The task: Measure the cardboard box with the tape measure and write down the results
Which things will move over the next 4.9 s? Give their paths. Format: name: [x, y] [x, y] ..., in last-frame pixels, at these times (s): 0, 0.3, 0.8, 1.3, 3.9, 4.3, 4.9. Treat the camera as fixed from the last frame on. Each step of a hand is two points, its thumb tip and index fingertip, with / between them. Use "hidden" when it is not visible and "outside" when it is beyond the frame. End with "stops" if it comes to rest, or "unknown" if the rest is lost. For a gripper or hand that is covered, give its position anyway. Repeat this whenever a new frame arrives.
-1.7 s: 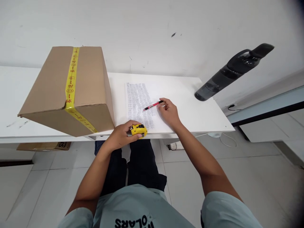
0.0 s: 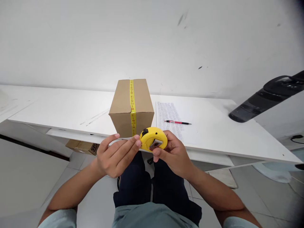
cardboard box with yellow tape: [132, 106] [132, 106] [132, 106] [132, 106] [141, 107] [137, 108] [137, 108]
yellow tape measure: [153, 139] [171, 107] [165, 98] [161, 96] [193, 120] [200, 125] [213, 105]
left hand: [131, 150]/[145, 151] [96, 114]/[104, 109] [96, 110]/[98, 104] [109, 114]/[111, 110] [118, 116]/[116, 110] [141, 146]/[139, 139] [96, 103]/[95, 92]
right hand: [151, 151]/[154, 141] [171, 114]/[173, 101] [168, 100]/[168, 88] [164, 98]/[163, 88] [191, 120]/[193, 118] [208, 124]/[204, 120] [207, 115]/[218, 100]

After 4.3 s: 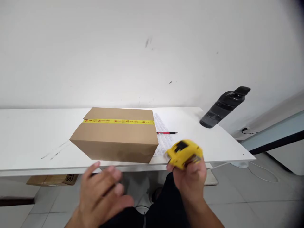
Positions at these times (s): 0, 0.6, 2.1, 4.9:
yellow tape measure: [184, 154] [192, 134] [176, 179] [200, 128]
left hand: [124, 192]/[120, 185] [59, 142]/[54, 131] [132, 205]/[117, 194] [76, 147]/[66, 146]
right hand: [191, 155]/[186, 146] [188, 143]/[194, 125] [180, 185]/[177, 160] [201, 133]/[198, 119]

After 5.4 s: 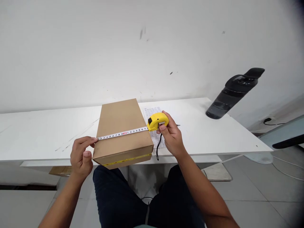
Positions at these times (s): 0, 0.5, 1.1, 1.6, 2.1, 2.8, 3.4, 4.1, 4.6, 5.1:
yellow tape measure: [158, 121] [158, 120] [181, 194] [179, 164] [160, 159] [163, 160] stops
red and black pen: [178, 125] [178, 125] [178, 125] [167, 124] [180, 126] [177, 125] [178, 125] stops
left hand: [88, 149]/[97, 139] [96, 133]/[98, 133] outside/[178, 184] [189, 175]/[183, 155] [167, 164]/[165, 147] [171, 163]/[166, 147] stops
right hand: [160, 125]/[160, 112] [161, 124]/[160, 111] [190, 195]/[177, 184] [176, 124]/[175, 121] [167, 122]/[165, 131] [164, 128]/[168, 134] [165, 127]/[170, 134] [166, 126]/[171, 133] [168, 126]/[172, 132] [168, 124]/[172, 130]

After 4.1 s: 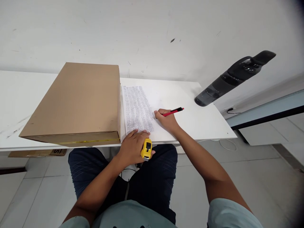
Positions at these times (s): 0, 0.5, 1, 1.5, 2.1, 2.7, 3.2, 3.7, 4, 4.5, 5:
yellow tape measure: [147, 149] [147, 149] [147, 148] [137, 196] [123, 196] [127, 161] [134, 113] [132, 113] [144, 151] [127, 180] [160, 153]
red and black pen: [170, 113] [170, 112] [172, 115] [139, 139] stops
left hand: [153, 151]/[150, 135] [153, 152]/[151, 135] [153, 153]/[151, 136] [155, 209]/[146, 172] [96, 202]/[103, 200] [52, 167]/[49, 172] [5, 142]/[20, 123] [31, 139]/[20, 124] [42, 181]/[39, 196] [108, 192]/[108, 197] [136, 145]/[117, 118]
right hand: [154, 112]/[158, 119] [155, 112]/[159, 119] [156, 109]/[158, 117] [155, 119]/[153, 110] [120, 220]/[126, 185] [126, 173]/[130, 154] [134, 120]/[139, 95] [131, 120]/[136, 95] [142, 157]/[142, 133] [130, 190]/[126, 162] [165, 163]/[160, 142]

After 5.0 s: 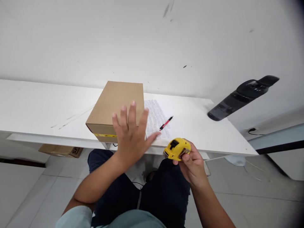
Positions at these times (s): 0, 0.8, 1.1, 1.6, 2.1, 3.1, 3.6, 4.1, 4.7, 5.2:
cardboard box with yellow tape: [117, 109] [117, 114] [122, 115] stops
yellow tape measure: [177, 149] [172, 133] [184, 133] [174, 140] [171, 118] [168, 123] [166, 122] [168, 122] [168, 118] [164, 152]
left hand: [159, 137]/[148, 115] [78, 126]/[89, 117] [113, 141]/[111, 130] [91, 141]/[95, 139] [67, 125]/[66, 115] [66, 117]/[65, 109] [67, 113]/[64, 105] [75, 116]/[79, 110] [80, 118]/[79, 112] [124, 165]/[135, 180]
right hand: [182, 155]/[177, 142] [172, 135]/[176, 130] [184, 139]/[185, 131] [176, 148]/[177, 131] [173, 124]/[175, 107] [171, 128]/[177, 111] [169, 129]/[176, 111] [168, 129]/[176, 112] [170, 124]/[172, 109] [170, 157]/[169, 139]

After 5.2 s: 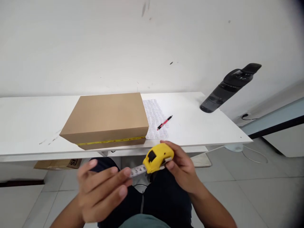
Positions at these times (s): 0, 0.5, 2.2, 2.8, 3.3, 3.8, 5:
cardboard box with yellow tape: [108, 121] [108, 121] [108, 121] [121, 127] [112, 106] stops
yellow tape measure: [158, 158] [143, 157] [186, 136] [166, 120] [142, 106] [150, 168] [151, 143]
red and black pen: [165, 122] [165, 122] [165, 122] [165, 122] [165, 122] [165, 122] [186, 117]
left hand: [119, 177]/[130, 193] [97, 157]/[75, 149] [60, 149]/[58, 151] [98, 173]/[93, 140] [78, 121]/[57, 106] [146, 182]/[146, 177] [159, 149]/[155, 136]
right hand: [165, 162]/[162, 143] [147, 159]/[148, 137] [185, 147]/[194, 126] [169, 129]/[173, 107] [145, 107]/[144, 94] [155, 175]/[150, 157] [170, 117]/[172, 126]

